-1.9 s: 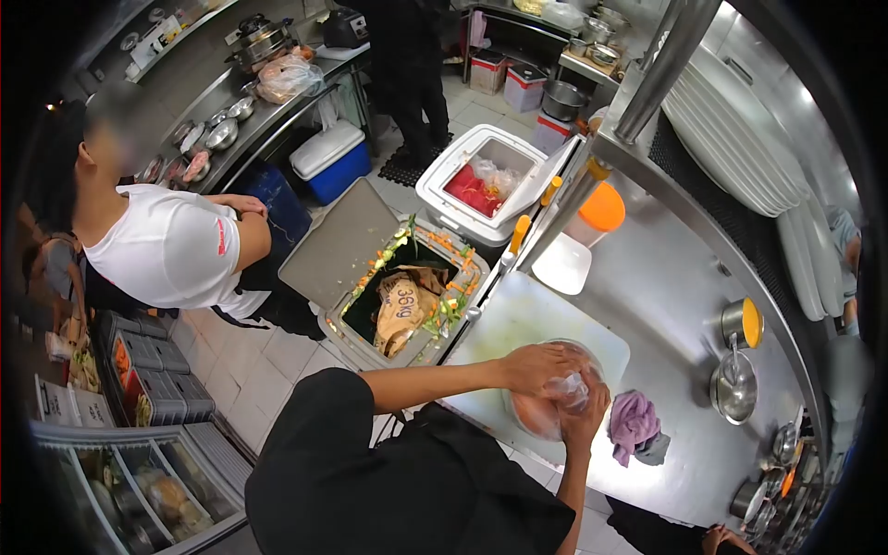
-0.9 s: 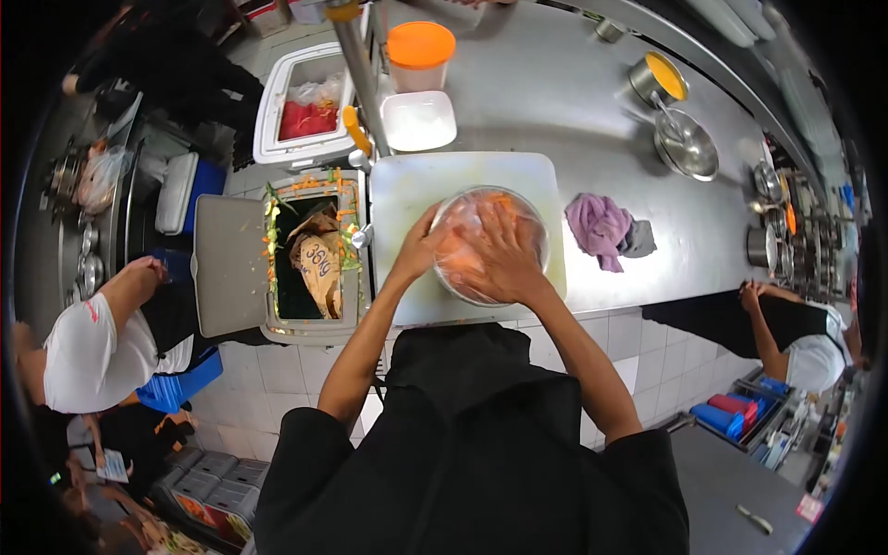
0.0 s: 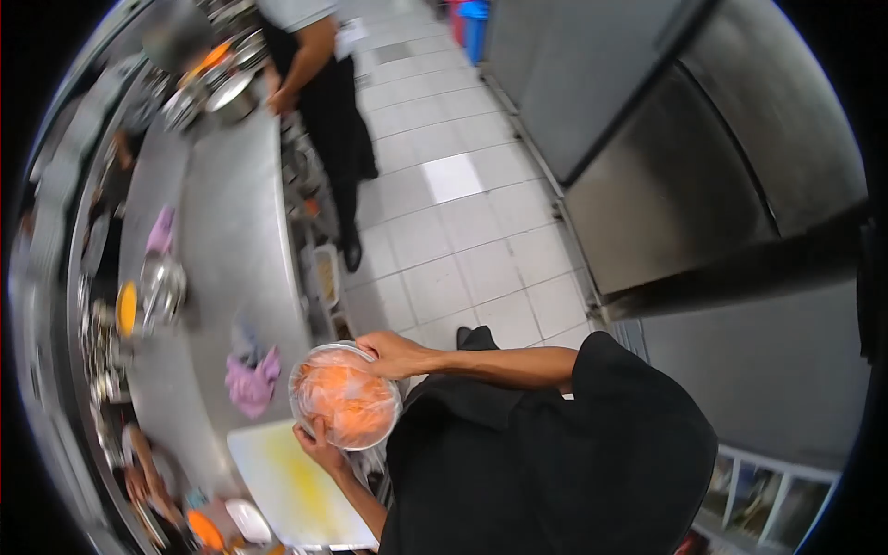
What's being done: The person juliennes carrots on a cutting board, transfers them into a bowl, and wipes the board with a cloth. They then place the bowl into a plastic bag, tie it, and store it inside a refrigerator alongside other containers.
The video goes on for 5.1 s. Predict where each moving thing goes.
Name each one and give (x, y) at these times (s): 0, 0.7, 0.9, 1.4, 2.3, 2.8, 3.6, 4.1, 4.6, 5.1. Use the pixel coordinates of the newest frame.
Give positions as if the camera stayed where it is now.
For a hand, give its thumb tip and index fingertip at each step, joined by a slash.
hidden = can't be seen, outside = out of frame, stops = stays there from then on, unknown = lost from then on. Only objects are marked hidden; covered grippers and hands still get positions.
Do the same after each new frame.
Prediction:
plastic-wrapped steel bowl of carrots: (344, 397) (500, 188) (500, 135) (505, 83) (598, 181) (623, 194) (559, 208) (561, 208) (572, 204) (590, 203)
lower refrigerator door: (666, 194) (666, 194) (666, 194) (668, 199) (605, 352) (618, 355) stops
deep steel pot of carrots covered in plastic: hidden hidden hidden hidden (680, 212) (667, 203) (647, 190) (637, 195) (625, 198) (625, 198)
left hand: (316, 416)/(316, 417) (471, 189)/(479, 191) (472, 127)/(479, 131) (486, 71)/(491, 81) (598, 164)/(590, 179) (621, 179)/(615, 188) (550, 196)/(553, 201) (551, 194)/(554, 199) (561, 191)/(564, 197) (578, 190)/(580, 198)
right hand: (358, 366)/(377, 355) (571, 146)/(578, 140) (632, 102)/(639, 95) (570, 106)/(576, 117) (568, 310)/(567, 329) (557, 266)/(559, 271) (654, 186)/(662, 194) (643, 197)/(650, 206) (630, 188)/(650, 195) (642, 184)/(647, 187)

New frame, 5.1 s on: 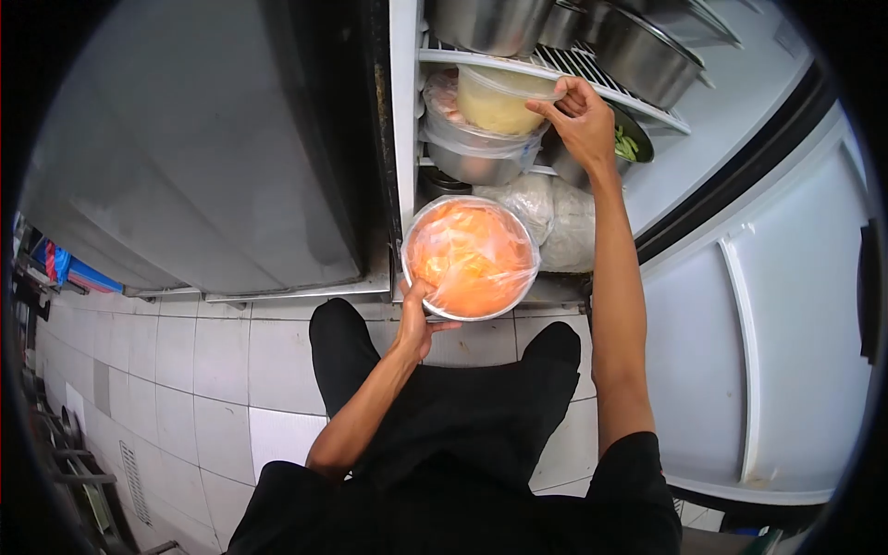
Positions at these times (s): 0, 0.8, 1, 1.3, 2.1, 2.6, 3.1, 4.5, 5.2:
plastic-wrapped steel bowl of carrots: (470, 258) (470, 254) (471, 253) (471, 252) (469, 250) (469, 251) (462, 253) (422, 321) (450, 279)
clear plastic tub of pale yellow food: (502, 100) (483, 103) (473, 101) (468, 104) (475, 114) (471, 122) (473, 129) (443, 310) (483, 272)
deep steel pot of carrots covered in plastic: (476, 146) (476, 146) (476, 146) (476, 146) (476, 146) (476, 146) (476, 146) (483, 134) (615, 290)
left hand: (428, 279)/(437, 271) (433, 276)/(422, 264) (432, 277)/(419, 265) (433, 275)/(416, 265) (430, 268)/(415, 261) (431, 264)/(414, 253) (428, 268)/(414, 258) (391, 339)/(402, 325) (419, 298)/(425, 283)
right hand: (531, 99)/(551, 93) (489, 96)/(561, 86) (475, 92)/(535, 70) (502, 78)/(513, 73) (510, 87)/(498, 105) (484, 141)/(524, 111) (437, 147)/(539, 102) (482, 162)/(524, 140) (630, 347)/(665, 353)

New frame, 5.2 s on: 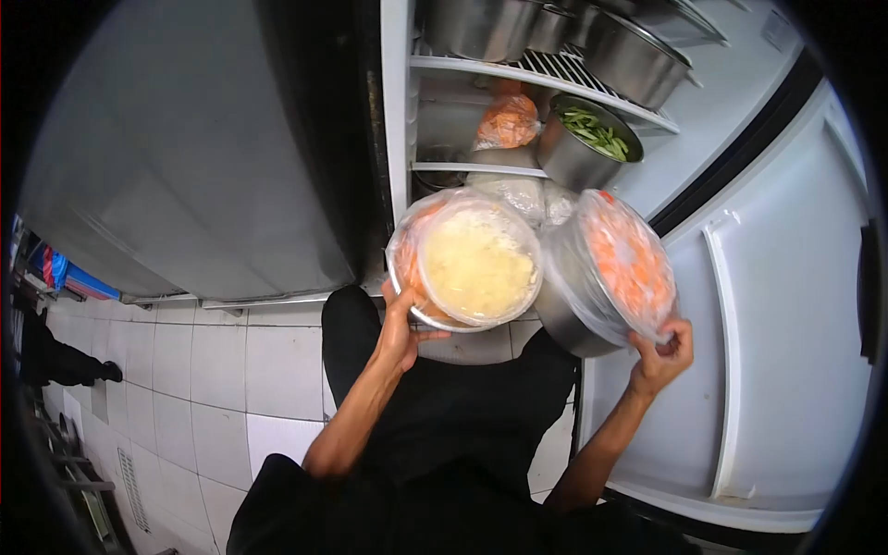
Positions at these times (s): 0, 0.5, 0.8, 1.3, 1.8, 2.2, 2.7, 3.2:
plastic-wrapped steel bowl of carrots: (447, 266) (477, 182) (482, 146) (499, 120) (492, 108) hidden hidden hidden
clear plastic tub of pale yellow food: (479, 261) (508, 139) (504, 109) (511, 91) hidden hidden hidden hidden
deep steel pot of carrots covered in plastic: (608, 273) (627, 331) (620, 327) (618, 320) (600, 324) (551, 218) (544, 153) (569, 129)
left hand: (417, 283)/(422, 274) (477, 181)/(462, 176) (478, 124)/(443, 150) (510, 117)/(453, 92) (520, 96)/(507, 83) (488, 277)/(486, 242) (522, 183)/(498, 157) (599, 207)/(562, 198)
right hand: (626, 326)/(661, 329) (631, 379)/(666, 377) (609, 372)/(648, 363) (595, 355)/(629, 338) (583, 330)/(619, 322) (526, 210)/(564, 208) (509, 153)/(547, 145) (552, 295)/(554, 310)

